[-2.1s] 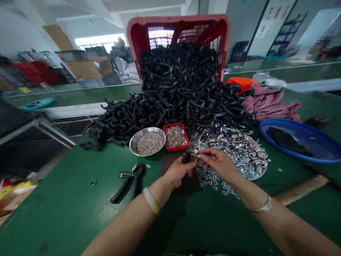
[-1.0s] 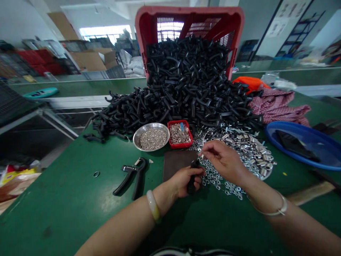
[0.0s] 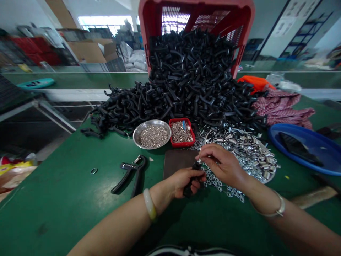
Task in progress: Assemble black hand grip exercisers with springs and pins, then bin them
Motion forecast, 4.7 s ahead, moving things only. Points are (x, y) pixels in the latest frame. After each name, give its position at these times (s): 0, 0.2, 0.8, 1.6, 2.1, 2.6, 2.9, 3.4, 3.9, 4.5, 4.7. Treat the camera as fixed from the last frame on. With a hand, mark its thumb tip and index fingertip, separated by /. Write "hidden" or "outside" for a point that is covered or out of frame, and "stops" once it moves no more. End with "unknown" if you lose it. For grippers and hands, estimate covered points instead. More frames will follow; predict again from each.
black hooked grip handle: (191, 182) (190, 183) (191, 181) (189, 170) (192, 169) (186, 167) (186, 168) (185, 170) (185, 170) (185, 167) (186, 164)
silver metal spring: (199, 161) (199, 162) (203, 162) (198, 155) (195, 151) (187, 150) (187, 151) (186, 152) (186, 152) (194, 152) (188, 147)
left hand: (204, 172)/(204, 174) (204, 173)/(204, 176) (208, 181)/(205, 183) (195, 157)/(197, 163) (195, 150)/(197, 158) (193, 150)/(192, 154) (192, 150)/(192, 156) (192, 150)/(192, 156) (193, 151)/(193, 156) (187, 150)/(192, 157) (183, 150)/(190, 160)
right hand: (205, 157)/(201, 159) (205, 157)/(202, 159) (203, 157)/(202, 158) (201, 158)/(201, 157) (200, 155)/(197, 150) (211, 135)/(211, 136) (211, 138)/(209, 134) (210, 137)/(209, 135) (210, 140)/(212, 138) (202, 156)/(201, 150) (197, 167)/(194, 160)

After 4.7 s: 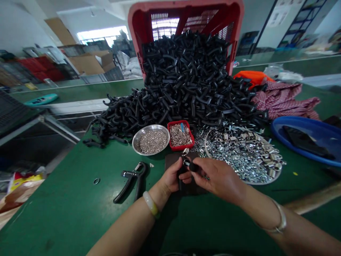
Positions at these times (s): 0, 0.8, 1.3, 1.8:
black hooked grip handle: (184, 169) (187, 163) (186, 166) (187, 166)
left hand: (181, 155)/(188, 165) (192, 159)/(189, 162) (189, 158)/(186, 164) (189, 159)/(186, 165)
right hand: (194, 172)/(192, 164) (197, 153)/(199, 173) (191, 158)/(195, 167) (193, 162)/(195, 170)

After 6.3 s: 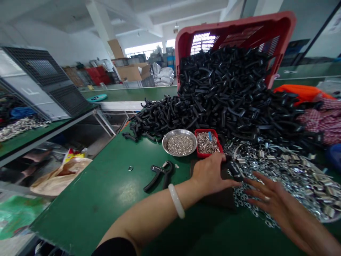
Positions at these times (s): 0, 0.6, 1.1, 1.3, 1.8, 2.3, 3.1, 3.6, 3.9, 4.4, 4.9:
black hooked grip handle: (230, 166) (232, 170) (235, 174) (240, 179) (255, 183) (244, 177) (230, 184) (229, 193) (226, 195) (221, 165) (218, 170)
silver metal spring: (238, 169) (243, 166) (248, 167) (253, 171) (266, 176) (250, 161) (227, 170) (226, 175) (223, 179) stops
black plastic grip handle: hidden hidden (164, 104) (172, 102) (191, 107) (222, 179) (224, 184) (218, 191) (217, 195) (217, 172) (210, 179)
left hand: (245, 189)/(225, 161) (178, 123)/(181, 119) (166, 101)/(166, 101) (168, 100)/(168, 98) (192, 111)/(190, 109) (212, 142)/(209, 153) (220, 157)/(221, 165) (221, 164)/(220, 173) (220, 164)/(221, 176) (232, 175)/(216, 155) (220, 197)/(220, 163)
right hand: (267, 179)/(251, 175) (237, 163)/(236, 167) (242, 164)/(239, 167) (246, 168)/(243, 171) (258, 172)/(254, 175) (243, 160)/(240, 161) (222, 170)/(223, 171) (220, 177)/(220, 184) (219, 183)/(219, 186) (219, 160)/(214, 166) (218, 150)/(216, 151)

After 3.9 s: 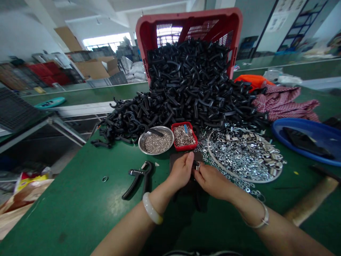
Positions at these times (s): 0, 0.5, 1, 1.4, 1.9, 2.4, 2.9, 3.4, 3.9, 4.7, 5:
black hooked grip handle: (197, 181) (192, 154) (191, 159) (186, 157) (186, 157) (186, 157) (186, 157) (186, 157) (194, 157) (194, 160) (191, 162)
silver metal spring: (197, 166) (197, 166) (198, 165) (197, 165) (197, 165) (197, 165) (197, 165) (197, 165) (197, 164) (195, 162) (193, 159)
black plastic grip handle: (184, 185) (185, 162) (183, 170) (182, 167) (182, 167) (182, 167) (182, 167) (182, 167) (188, 170) (182, 163) (180, 157)
left hand: (191, 153)/(194, 164) (203, 161)/(190, 145) (196, 183)/(194, 152) (183, 145)/(180, 138) (182, 140)/(181, 138) (187, 154)/(190, 151) (190, 159)/(188, 159) (191, 159)/(189, 159) (190, 162)/(189, 162) (194, 159)/(185, 164) (189, 159)/(181, 162)
right hand: (193, 171)/(194, 174) (192, 149)/(189, 155) (192, 140)/(191, 141) (188, 136)/(186, 137) (194, 139)/(190, 139) (199, 152)/(196, 152) (204, 161)/(202, 162) (203, 163)/(198, 160) (205, 165)/(200, 160) (200, 166)/(197, 161) (196, 159)/(194, 161)

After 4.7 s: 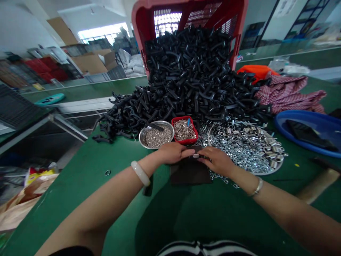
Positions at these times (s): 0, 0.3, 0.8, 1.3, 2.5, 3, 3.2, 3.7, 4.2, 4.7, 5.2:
black hooked grip handle: (194, 154) (191, 156) (189, 161) (186, 162) (186, 162) (183, 163) stops
black plastic grip handle: (182, 156) (180, 151) (180, 150) (178, 151) (178, 151) (176, 156) stops
small blue-handled tool: (189, 124) (189, 124) (189, 124) hidden (206, 134) (189, 126) (185, 124) stops
left hand: (194, 152)/(186, 158) (189, 153)/(181, 156) (182, 152)/(181, 144) (183, 153)/(181, 145) (183, 153)/(181, 145) (161, 142)/(159, 140) (159, 140)/(159, 139) (159, 139)/(158, 140) (173, 142)/(172, 143) (181, 151)/(179, 151) (181, 151)/(179, 151)
right hand: (201, 160)/(197, 155) (196, 153)/(195, 155) (189, 131)/(192, 130) unknown

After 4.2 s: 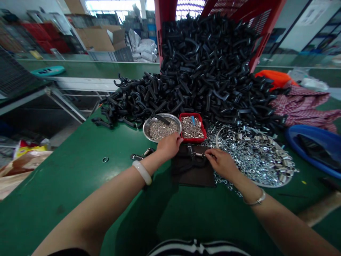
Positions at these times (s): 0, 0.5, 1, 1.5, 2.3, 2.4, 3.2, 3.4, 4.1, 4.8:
black hooked grip handle: (192, 163) (192, 163) (192, 163) (192, 163) (192, 163) (192, 163) (192, 163) (196, 165) (199, 164) (200, 165)
left hand: (181, 139)/(179, 140) (188, 149)/(185, 149) (188, 150)/(185, 149) (191, 140)/(191, 146) (170, 129)/(170, 128) (169, 129)/(169, 128) (187, 151)/(188, 151) (194, 161)/(194, 160) stops
right hand: (207, 155)/(205, 155) (207, 153)/(205, 154) (209, 157)/(206, 158) (192, 144)/(191, 144) (195, 154)/(194, 154) (194, 154)/(193, 154) (205, 160)/(200, 152) (210, 165)/(203, 158) (210, 168)/(203, 158) (209, 169)/(202, 158)

